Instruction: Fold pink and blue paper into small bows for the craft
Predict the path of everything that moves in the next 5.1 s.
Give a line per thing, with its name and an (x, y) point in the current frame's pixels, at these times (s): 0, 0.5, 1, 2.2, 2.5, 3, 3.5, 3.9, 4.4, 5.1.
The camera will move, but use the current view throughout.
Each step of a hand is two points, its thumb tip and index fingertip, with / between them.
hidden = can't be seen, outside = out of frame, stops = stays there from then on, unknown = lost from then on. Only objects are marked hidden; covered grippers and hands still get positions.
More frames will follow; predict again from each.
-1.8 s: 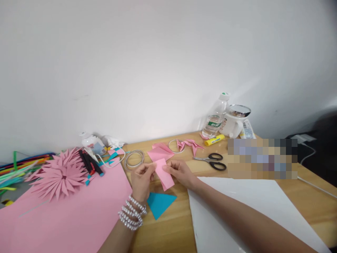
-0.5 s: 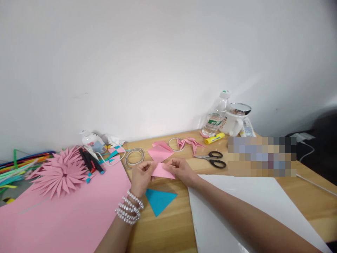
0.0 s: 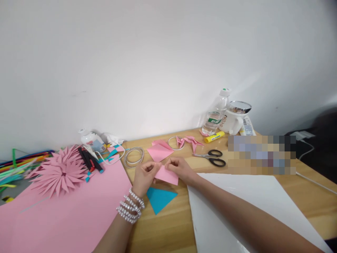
small pink paper square: (167, 175) (157, 167) (161, 166) (162, 170) (162, 175) (163, 176) (163, 177) (162, 178) (163, 178) (163, 175)
left hand: (161, 164)/(161, 170) (150, 159)/(151, 165) (157, 164)/(159, 164) (161, 165)/(161, 170) (162, 164)/(161, 171) (162, 165)/(160, 172) (162, 166)/(160, 172) (161, 165)/(161, 171) (158, 162)/(162, 166) (165, 169)/(166, 175)
right hand: (167, 167)/(169, 171) (167, 163)/(169, 167) (168, 158)/(169, 162) (167, 162)/(168, 161) (165, 166)/(165, 163) (166, 164)/(165, 164) (166, 166)/(165, 167) (166, 165)/(164, 167) (166, 165)/(167, 167) (165, 166)/(163, 165)

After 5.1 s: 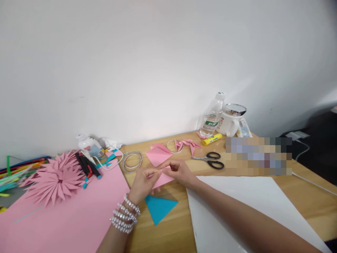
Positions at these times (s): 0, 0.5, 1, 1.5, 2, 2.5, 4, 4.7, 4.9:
small pink paper square: (162, 179) (163, 177) (159, 175) (159, 165) (157, 161) (157, 166) (161, 170) stops
left hand: (164, 172)/(165, 178) (161, 171)/(162, 177) (156, 169)/(158, 171) (148, 160)/(151, 162) (158, 166)/(157, 165) (159, 167)/(156, 164) unknown
right hand: (164, 169)/(162, 168) (165, 169)/(167, 172) (164, 168)/(164, 167) (168, 161)/(169, 164) (166, 163)/(163, 160) (162, 173)/(157, 163) (167, 164)/(171, 159) (168, 162)/(168, 161) (169, 161)/(167, 162)

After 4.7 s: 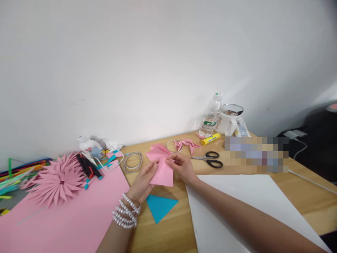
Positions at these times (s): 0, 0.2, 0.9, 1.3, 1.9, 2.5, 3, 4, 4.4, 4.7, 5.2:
small pink paper square: (163, 172) (162, 170) (161, 174) (163, 175) (163, 175) (162, 176) (161, 173) (161, 165) stops
left hand: (159, 166)/(163, 161) (157, 166)/(161, 162) (164, 170)/(161, 166) (162, 168)/(163, 167) (161, 168)/(161, 165) (162, 168)/(161, 165) (156, 164)/(155, 163) stops
right hand: (168, 161)/(168, 161) (169, 161)/(167, 162) (165, 166)/(164, 161) (165, 169)/(165, 156) (165, 170)/(167, 167) (165, 169)/(166, 168) (163, 170)/(163, 170) (165, 167)/(170, 164) (165, 167)/(169, 157) (165, 166)/(168, 164) (165, 165)/(168, 165)

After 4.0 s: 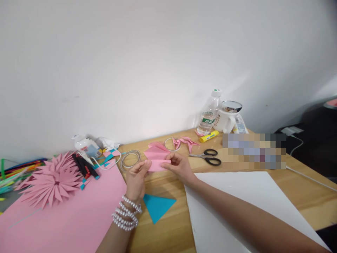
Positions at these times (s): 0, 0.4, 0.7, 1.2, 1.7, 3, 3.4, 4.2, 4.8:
small pink paper square: (158, 164) (159, 164) (159, 164) (158, 164) (158, 169) (158, 174) (159, 171) (160, 169) (156, 165)
left hand: (151, 162)/(151, 162) (151, 163)/(151, 162) (151, 163)/(150, 162) (151, 163)/(151, 162) (158, 167)/(157, 165) (159, 169)/(158, 169) (158, 168)/(158, 168) (158, 166)/(159, 168) (161, 169)/(156, 163)
right hand: (163, 166)/(167, 163) (163, 166)/(167, 156) (162, 165)/(165, 163) (163, 164)/(166, 164) (162, 168)/(165, 167) (161, 170)/(160, 167) (161, 169)/(161, 166) (159, 175)/(160, 168) (160, 172)/(160, 163)

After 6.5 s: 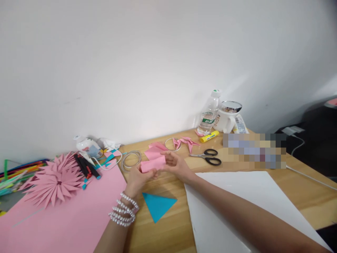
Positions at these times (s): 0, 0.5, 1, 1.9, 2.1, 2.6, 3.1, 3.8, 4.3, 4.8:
small pink paper square: (153, 164) (157, 164) (159, 160) (159, 168) (159, 169) (158, 163) (155, 160) (155, 162) (159, 157) (157, 154)
left hand: (156, 169)/(154, 166) (155, 170)/(152, 164) (147, 160)/(148, 161) (153, 163)/(154, 166) (153, 164)/(154, 167) (159, 165)/(158, 164) (156, 165)/(156, 159) (154, 165)/(156, 158) (160, 172)/(160, 156) (159, 169)/(155, 154)
right hand: (162, 167)/(161, 156) (160, 170)/(160, 163) (162, 168)/(162, 159) (161, 169)/(161, 169) (160, 174)/(160, 170) (160, 171)/(161, 167) (160, 172)/(158, 160) (164, 165)/(159, 162) (160, 171)/(160, 165) (160, 170)/(161, 168)

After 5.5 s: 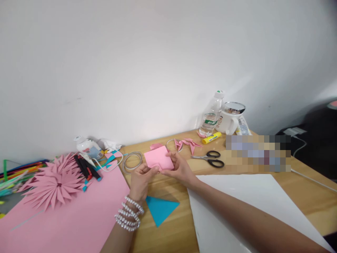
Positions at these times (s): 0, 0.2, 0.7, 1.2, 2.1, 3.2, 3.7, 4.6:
left hand: (159, 168)/(158, 163) (162, 170)/(159, 165) (163, 170)/(159, 167) (163, 170)/(158, 168) (162, 170)/(157, 169) (161, 170)/(158, 171) (162, 171)/(159, 170) (157, 167)/(153, 172)
right hand: (163, 173)/(167, 157) (162, 175)/(165, 153) (162, 175)/(163, 159) (162, 176)/(162, 161) (162, 176)/(159, 163) (162, 180)/(160, 167) (162, 175)/(161, 171) (163, 176)/(160, 165)

